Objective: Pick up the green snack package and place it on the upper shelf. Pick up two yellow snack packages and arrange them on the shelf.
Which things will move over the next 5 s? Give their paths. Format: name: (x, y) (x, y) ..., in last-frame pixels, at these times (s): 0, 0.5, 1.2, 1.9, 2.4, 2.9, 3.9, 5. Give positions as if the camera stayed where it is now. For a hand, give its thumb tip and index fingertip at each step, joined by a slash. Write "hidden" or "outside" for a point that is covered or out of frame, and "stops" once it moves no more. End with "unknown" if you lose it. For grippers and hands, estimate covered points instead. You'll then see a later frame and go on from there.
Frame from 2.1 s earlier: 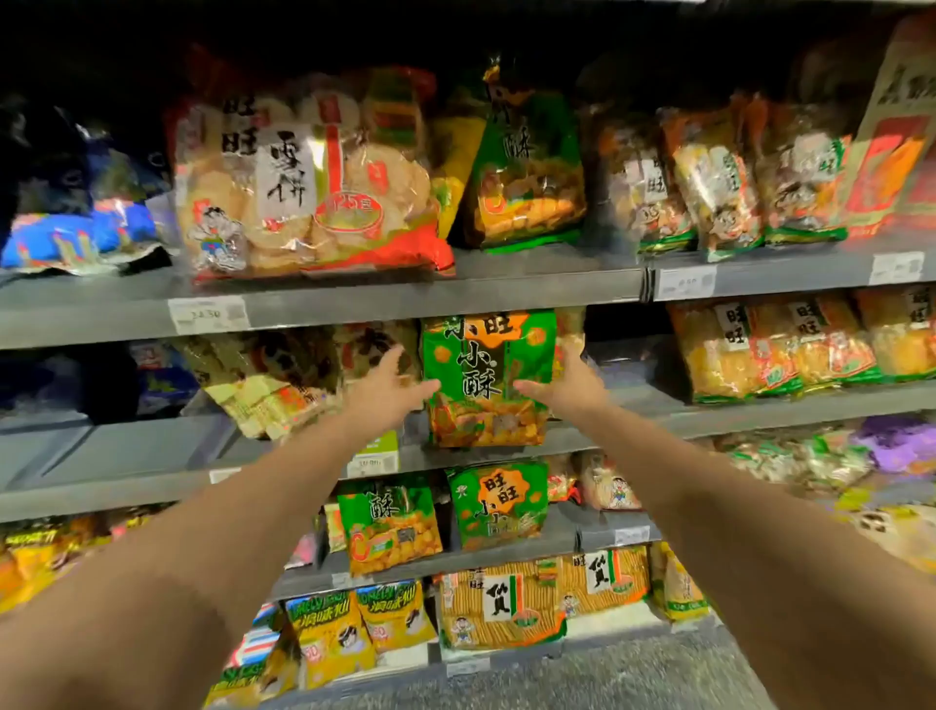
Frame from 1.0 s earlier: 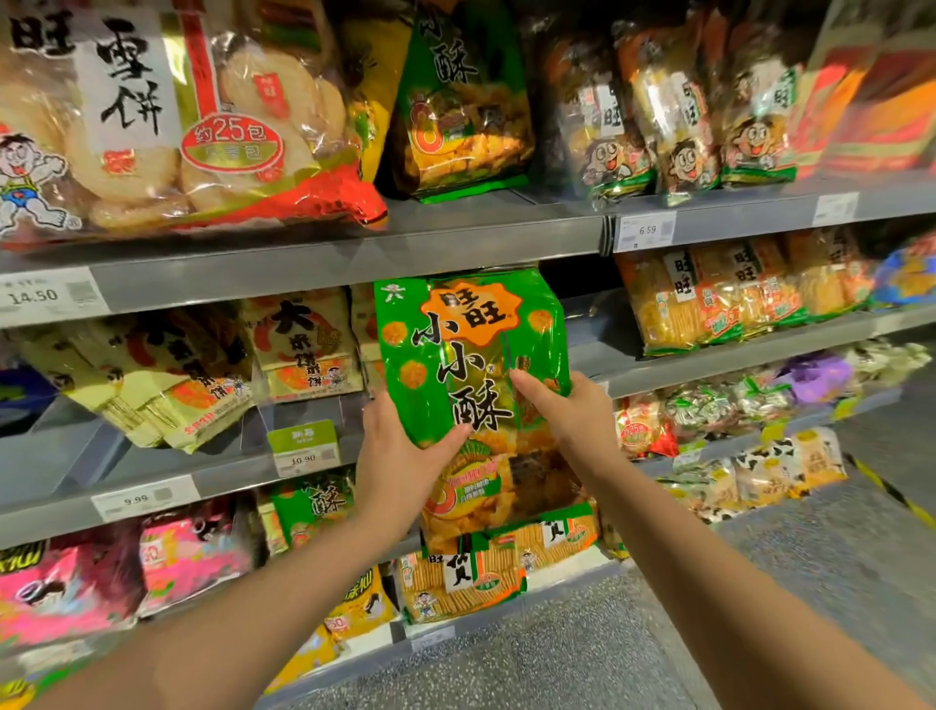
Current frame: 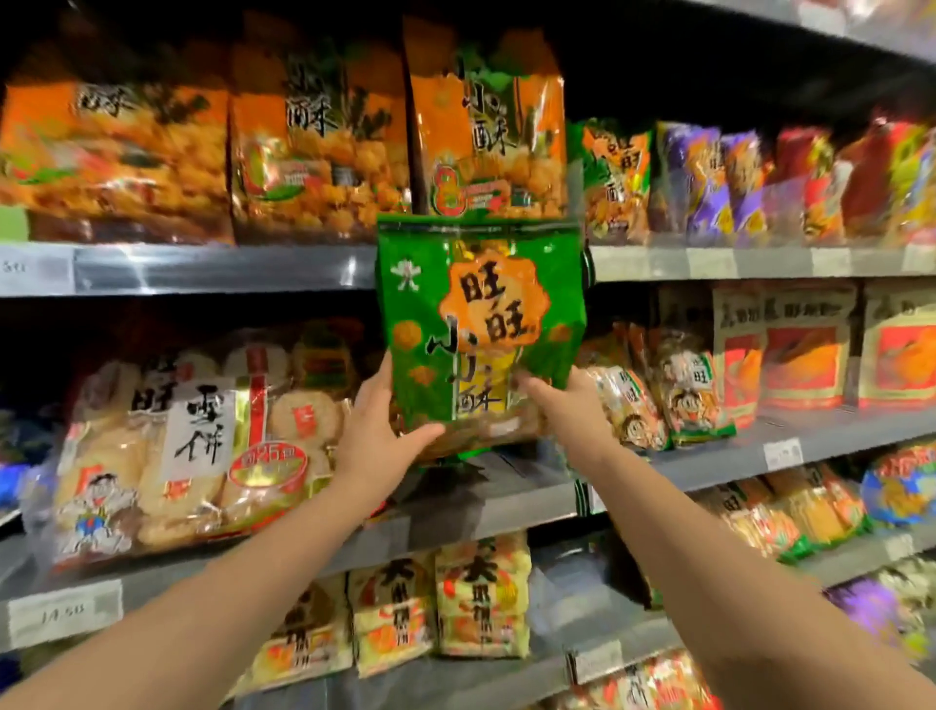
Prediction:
green snack bag: (483, 334) (477, 378) (485, 379) (463, 387) (466, 390) (474, 383) (480, 381) (469, 402)
left hand: (446, 419)/(397, 341) (456, 440)/(385, 353) (474, 444)/(453, 344) (465, 468)/(438, 377) (470, 451)/(440, 362) (457, 484)/(439, 400) (442, 452)/(421, 398) (31, 700)/outside
right hand: (516, 374)/(514, 363) (521, 380)/(513, 387) (482, 406)/(523, 332) (458, 462)/(488, 386) (466, 453)/(503, 380) (454, 472)/(476, 397) (444, 441)/(470, 393) (113, 682)/(121, 691)

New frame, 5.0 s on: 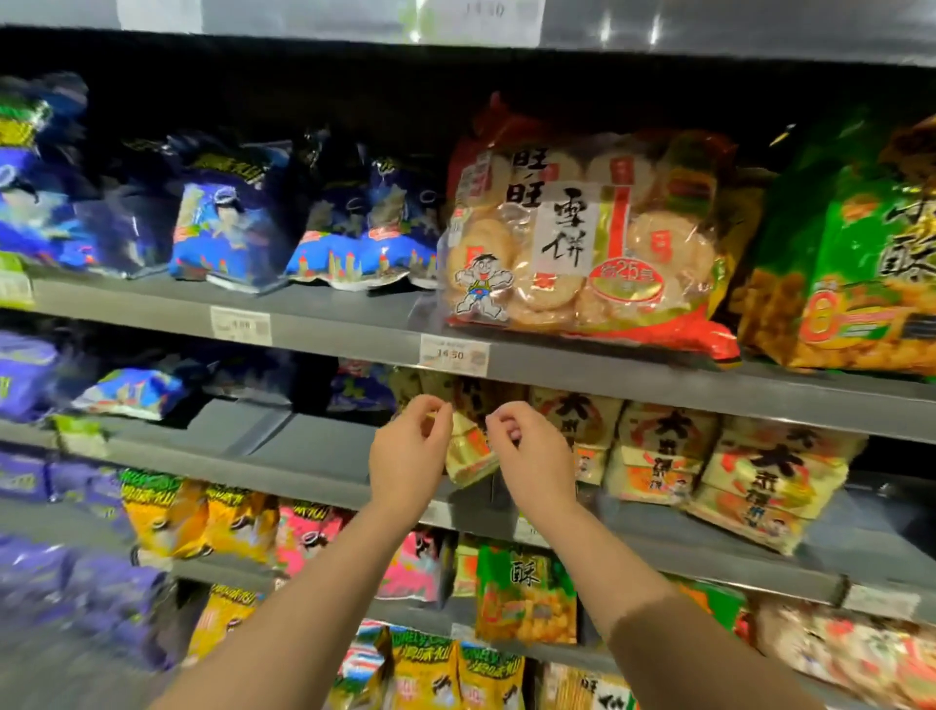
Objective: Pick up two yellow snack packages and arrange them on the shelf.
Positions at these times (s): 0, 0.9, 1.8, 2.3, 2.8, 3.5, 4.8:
yellow rice cracker pack: (468, 439) (458, 423) (454, 434) (481, 446) (526, 461) (548, 477) (720, 509)
yellow rice cracker pack: (424, 386) (424, 386) (424, 386) (411, 393) (429, 404) (440, 442) (600, 455)
left hand: (444, 403)/(449, 416) (472, 418)/(433, 409) (450, 443)/(418, 414) (430, 418)/(429, 417) (448, 433)/(403, 408) (433, 472)/(406, 420) (565, 487)/(544, 436)
right hand: (490, 414)/(490, 422) (460, 431)/(484, 419) (443, 429)/(493, 429) (472, 436)/(530, 412) (513, 467)/(569, 441) (544, 477)/(608, 459) (721, 522)/(747, 493)

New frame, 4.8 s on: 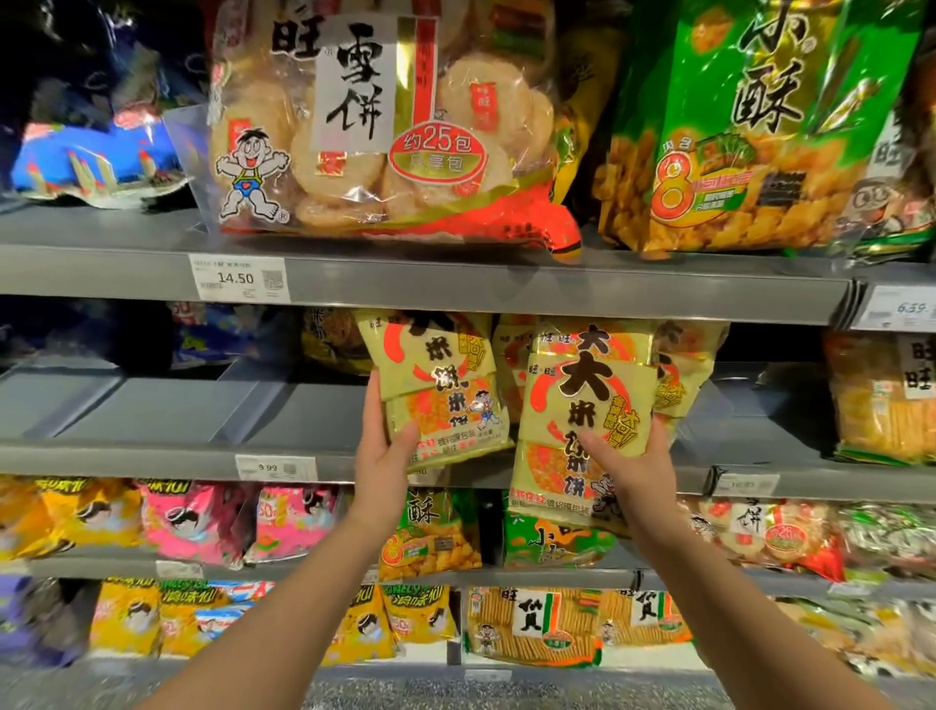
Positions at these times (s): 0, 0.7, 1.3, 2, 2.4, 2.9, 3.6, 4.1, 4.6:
yellow rice cracker pack: (582, 425) (556, 429) (551, 437) (567, 441) (585, 423) (559, 385) stops
yellow rice cracker pack: (684, 366) (684, 366) (684, 366) (684, 366) (684, 366) (684, 366) (684, 366) (658, 379) (654, 383)
left hand: (413, 424)/(385, 369) (410, 409)/(379, 343) (445, 438)/(438, 371) (456, 401)/(441, 334) (470, 391)/(449, 335) (542, 437)/(531, 340) (529, 433)/(541, 354) (547, 400)/(566, 325) (561, 381)/(561, 308)
right hand: (576, 439)/(612, 402) (555, 449)/(590, 424) (549, 468)/(590, 441) (564, 470)/(602, 446) (574, 448)/(614, 419) (557, 395)/(587, 374) (545, 429)/(593, 374) (606, 402)/(653, 363) (612, 398)/(689, 350)

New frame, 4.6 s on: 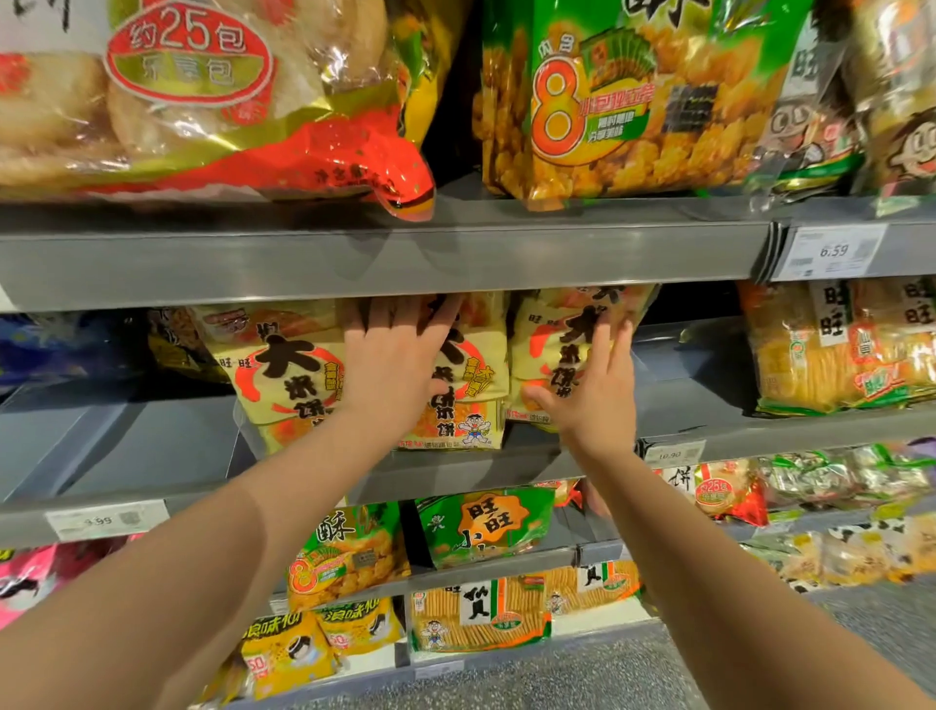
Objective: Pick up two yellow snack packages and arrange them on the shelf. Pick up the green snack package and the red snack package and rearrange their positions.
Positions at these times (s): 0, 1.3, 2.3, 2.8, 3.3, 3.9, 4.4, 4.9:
green snack bag: (486, 524) (486, 524) (486, 524) (486, 524) (484, 537) (507, 599) (508, 477) (517, 335)
yellow rice cracker pack: (450, 373) (453, 376) (435, 400) stops
yellow rice cracker pack: (573, 356) (578, 357) (567, 407) stops
left hand: (460, 370)/(451, 281) (485, 395)/(504, 311) (472, 511)/(476, 509) (433, 515)/(420, 523) (444, 530)/(420, 505) (445, 497)/(445, 521) (278, 231)/(263, 295) outside
right hand: (525, 380)/(604, 317) (564, 370)/(592, 313) (556, 494)/(556, 484) (539, 517)/(560, 494) (535, 525)/(551, 541) (589, 493)/(594, 509) (659, 310)/(777, 250) (668, 14)/(683, 6)

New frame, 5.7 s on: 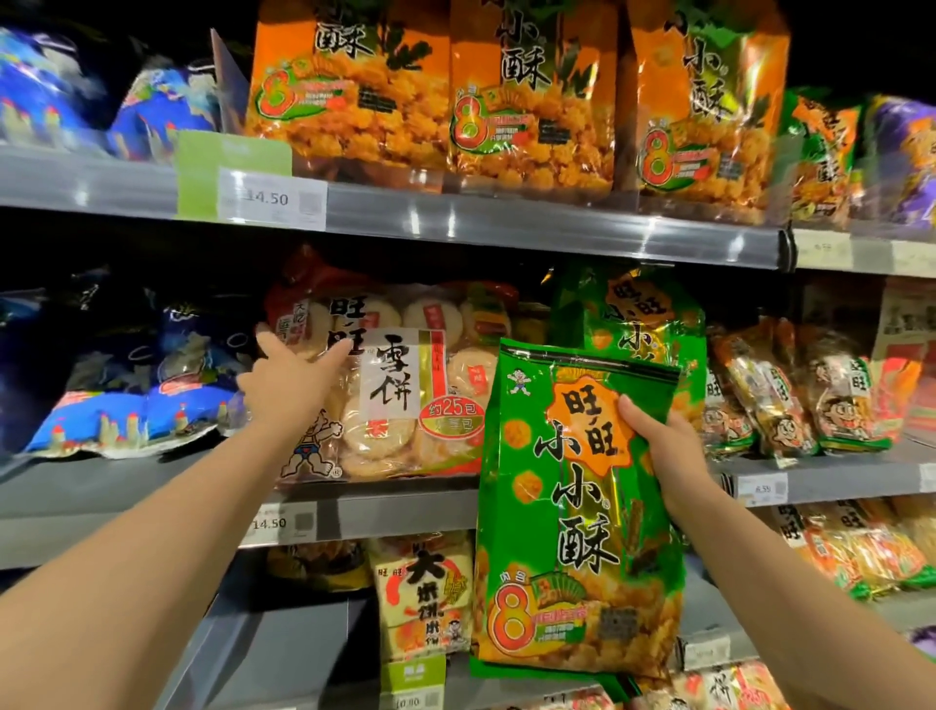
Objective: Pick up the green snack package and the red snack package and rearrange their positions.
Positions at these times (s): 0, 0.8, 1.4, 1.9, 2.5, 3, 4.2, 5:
green snack bag: (582, 509) (559, 527) (557, 558) (565, 623) (603, 483) (563, 331) (526, 367) (537, 364)
red snow rice cracker bag: (388, 381) (393, 376) (260, 408) (186, 497) (200, 557) (184, 502) (231, 494) (234, 512)
left hand: (347, 338)/(257, 333) (347, 342)/(242, 289) (155, 382)/outside (20, 552)/outside (59, 606)/outside (42, 501)/outside (133, 483)/outside (136, 498)/outside
right hand: (615, 400)/(620, 406) (589, 401)/(593, 408) (591, 404)/(586, 405) (576, 428)/(579, 424) (635, 305)/(626, 322) (605, 214)/(608, 214) (541, 279)/(561, 300) (457, 349)/(481, 291)

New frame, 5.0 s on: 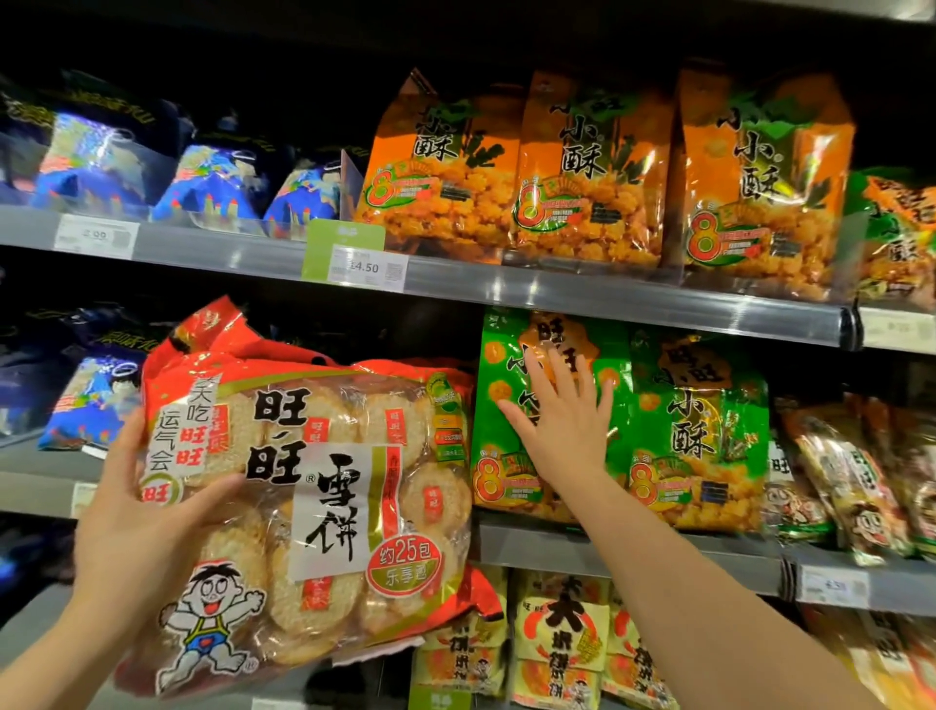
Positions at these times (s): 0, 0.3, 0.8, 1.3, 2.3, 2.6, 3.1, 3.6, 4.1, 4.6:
red snow rice cracker bag: (307, 512) (304, 518) (294, 549) (270, 565) (439, 624) outside outside outside outside outside
left hand: (246, 482)/(156, 406) (241, 489)/(146, 409) (222, 522)/(110, 440) (197, 536)/(86, 434) (343, 581)/(254, 459) (520, 675)/(450, 525) outside/(588, 695) outside outside outside
right hand: (501, 396)/(529, 347) (502, 390)/(530, 345) (504, 459)/(519, 404) (486, 485)/(498, 435) (603, 533)/(601, 496) (776, 668)/(767, 657) outside outside outside outside

